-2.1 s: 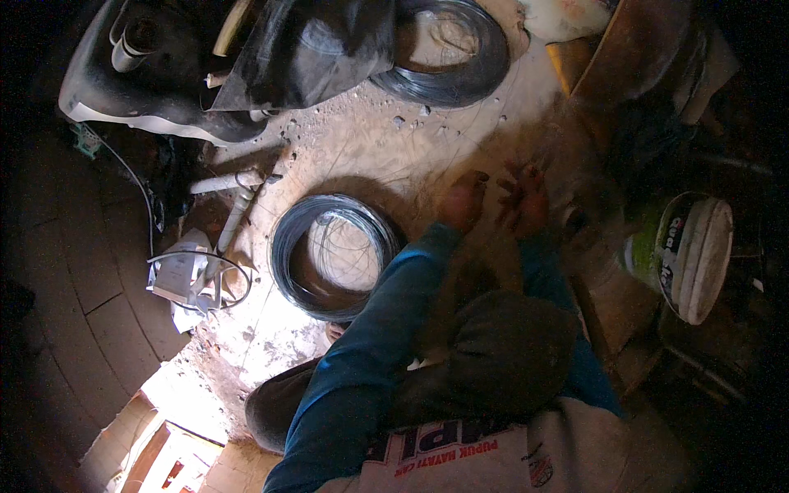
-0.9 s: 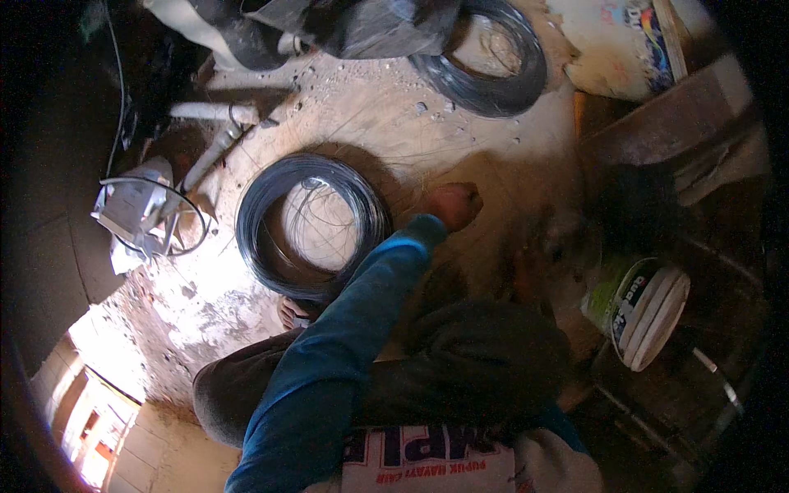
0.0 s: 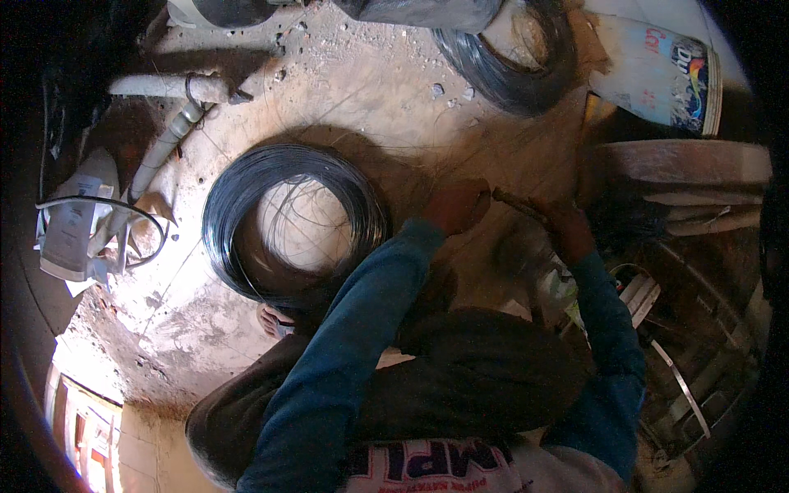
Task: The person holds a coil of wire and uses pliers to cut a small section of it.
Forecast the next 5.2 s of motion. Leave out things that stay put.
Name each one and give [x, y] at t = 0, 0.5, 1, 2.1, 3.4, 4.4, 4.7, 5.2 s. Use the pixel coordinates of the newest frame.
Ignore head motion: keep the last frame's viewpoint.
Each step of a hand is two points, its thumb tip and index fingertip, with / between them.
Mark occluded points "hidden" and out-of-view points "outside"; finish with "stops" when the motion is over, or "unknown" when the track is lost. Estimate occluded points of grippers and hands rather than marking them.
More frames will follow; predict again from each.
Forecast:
metal cutting pliers: [520, 205] [520, 207] [518, 207] [515, 205] [506, 203] [512, 205] [506, 194] [523, 182]
thin loose wire strand: [486, 192] [487, 198] [487, 199] [485, 183] [512, 189] [487, 196] [482, 203] [497, 190]
left hand: [485, 200]/[480, 195] [486, 198]/[481, 195] [485, 203]/[484, 198] [474, 199]/[471, 196] [462, 186]/[470, 182] [466, 183]/[474, 179] [464, 184]/[471, 178] [471, 182]/[484, 171]
right hand: [551, 224]/[540, 200] [551, 219]/[534, 200] [551, 215]/[533, 197] [540, 215]/[538, 208] [536, 220]/[537, 213] [531, 216]/[539, 213] [529, 207]/[536, 202] [540, 199]/[543, 196]

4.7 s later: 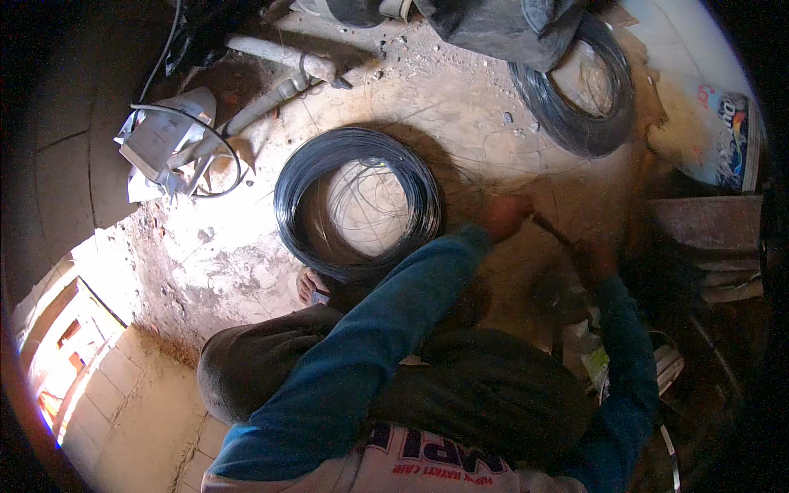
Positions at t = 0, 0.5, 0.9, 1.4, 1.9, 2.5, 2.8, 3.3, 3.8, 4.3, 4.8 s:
coil of dark steel wire: [359, 205] [359, 205] [359, 205] [359, 205] [365, 200] [335, 205] [301, 207] [304, 215] stops
metal cutting pliers: [557, 234] [574, 226] [559, 244] [537, 267] [500, 235] [425, 243] [383, 245] [477, 248] [512, 216] [491, 225] [500, 237]
thin loose wire strand: [528, 207] [544, 204] [518, 204] [498, 258] [498, 258] [498, 258] [498, 258] [498, 258] [498, 258] [498, 258] [501, 277]
left hand: [522, 214]/[529, 210] [528, 215]/[541, 207] [518, 220]/[522, 216] [477, 214]/[464, 206] [453, 217]/[412, 179] [409, 212]/[368, 178] [368, 214]/[328, 182] [446, 190]/[441, 155] [476, 245]/[468, 226] [467, 230]/[460, 209] [456, 216]/[453, 209]
right hand: [575, 250]/[583, 248] [587, 245]/[590, 244] [608, 241]/[608, 242] [564, 279]/[566, 276] [497, 257]/[497, 249] [427, 265]/[428, 257] [389, 264]/[394, 256] [484, 263]/[484, 257] [505, 237]/[502, 233] [483, 248]/[477, 243] [511, 251]/[510, 234]

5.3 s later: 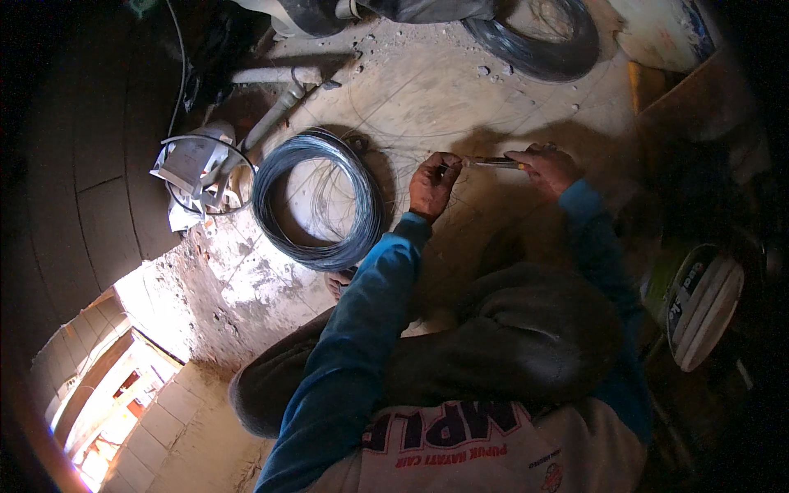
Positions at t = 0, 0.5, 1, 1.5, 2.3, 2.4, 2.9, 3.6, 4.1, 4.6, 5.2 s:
metal cutting pliers: [501, 163] [501, 162] [505, 159] [505, 159] [502, 156] [503, 156] [505, 157] [493, 160] [496, 156] [515, 145] [549, 172]
thin loose wire strand: [456, 163] [446, 163] [445, 164] [449, 162] [450, 157] [451, 157] [455, 159] [435, 148] [436, 149] [431, 144] [400, 182]
left hand: [458, 166]/[457, 164] [461, 167]/[462, 165] [464, 168]/[461, 165] [462, 166]/[459, 164] [458, 163]/[460, 159] [459, 164]/[461, 159] [459, 166]/[461, 162] [451, 152]/[446, 156] [451, 151]/[447, 156] [441, 145]/[437, 152] [408, 144]/[398, 111]
right hand: [529, 167]/[513, 154] [527, 167]/[508, 151] [530, 168]/[514, 151] [526, 167]/[532, 158] [523, 159]/[514, 145] [523, 159]/[514, 146] [522, 163]/[521, 150] [509, 168]/[518, 160] [508, 166]/[520, 160] [517, 169]/[527, 164] [567, 191]/[570, 185]

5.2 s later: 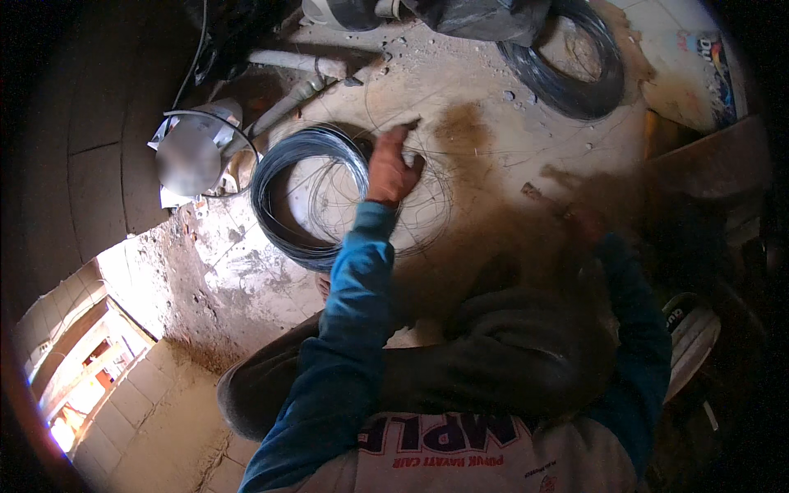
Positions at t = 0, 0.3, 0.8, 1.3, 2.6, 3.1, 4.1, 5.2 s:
metal cutting pliers: [549, 203] [501, 215] [478, 200] [482, 194] [490, 178] [429, 175] [426, 169] [420, 184]
thin loose wire strand: [413, 197] [413, 197] [413, 197] [413, 197] [401, 170] [394, 167] [394, 166] [413, 189]
left hand: [421, 158]/[417, 123] [394, 120]/[371, 107] [382, 128]/[366, 128] [371, 121]/[356, 123] [357, 107]/[367, 104] [370, 117]/[378, 112] [366, 121]/[374, 116] [377, 121]/[376, 130]
right hand: [563, 224]/[566, 218] [519, 231]/[521, 222] [489, 216]/[495, 212] [485, 206]/[490, 197] [487, 197]/[490, 196] [438, 194]/[442, 176] [434, 187]/[437, 170] [421, 201]/[431, 200]

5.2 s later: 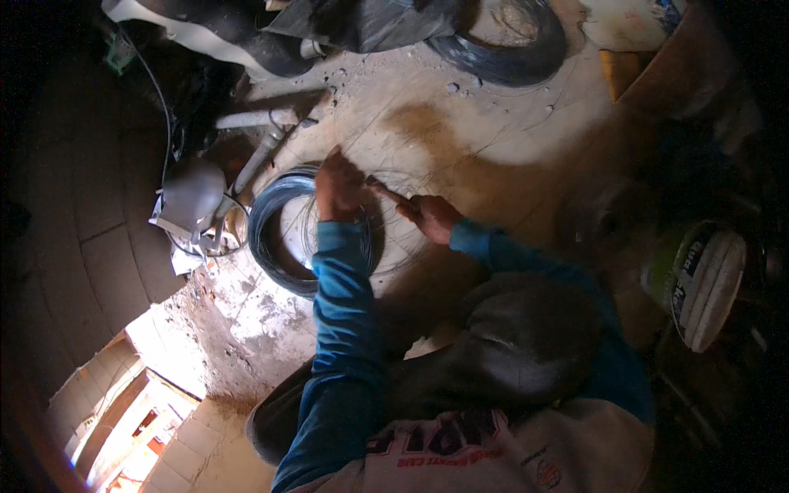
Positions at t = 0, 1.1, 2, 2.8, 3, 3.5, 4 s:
metal cutting pliers: [394, 197] [439, 212] [536, 151] [618, 137] [614, 133] [593, 168] [510, 197]
thin loose wire strand: [376, 203] [384, 209] [384, 209] [384, 209] [384, 209] [384, 209] [464, 175]
left hand: [336, 151]/[336, 160] [303, 121]/[309, 114] [314, 132]/[304, 120] [514, 218]/[523, 191] [519, 220]/[527, 196] [489, 185]/[495, 174] [464, 179]/[468, 179]
right hand: [397, 212]/[411, 209] [445, 222]/[450, 221] [520, 169]/[536, 167] [605, 116]/[602, 121] [609, 110]/[599, 116] [587, 156]/[566, 155] [512, 207]/[511, 193]

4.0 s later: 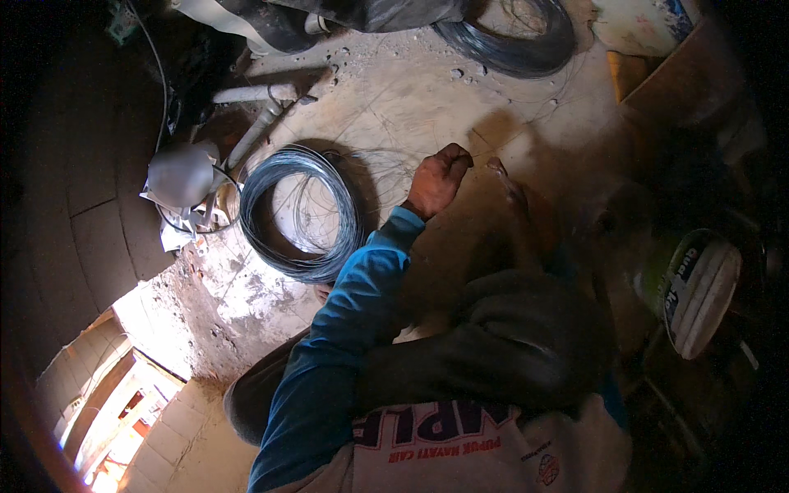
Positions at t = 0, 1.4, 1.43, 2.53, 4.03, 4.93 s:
coil of dark steel wire: [302, 214] [302, 214] [302, 214] [302, 214] [307, 223] [290, 295]
metal cutting pliers: [509, 186] [501, 187] [501, 187] [473, 185] [373, 231] [209, 388]
thin loose wire strand: [466, 158] [465, 171] [464, 170] [430, 140] hidden hidden
left hand: [464, 164]/[468, 165] [466, 173]/[465, 175] [466, 172]/[464, 175] [449, 142]/[442, 150] [342, 206]/[346, 212] [289, 330]/[299, 307]
right hand: [511, 196]/[510, 183] [506, 193]/[511, 183] [506, 193]/[512, 185] [475, 191]/[478, 189] [372, 241]/[367, 221] [216, 409]/[230, 386]

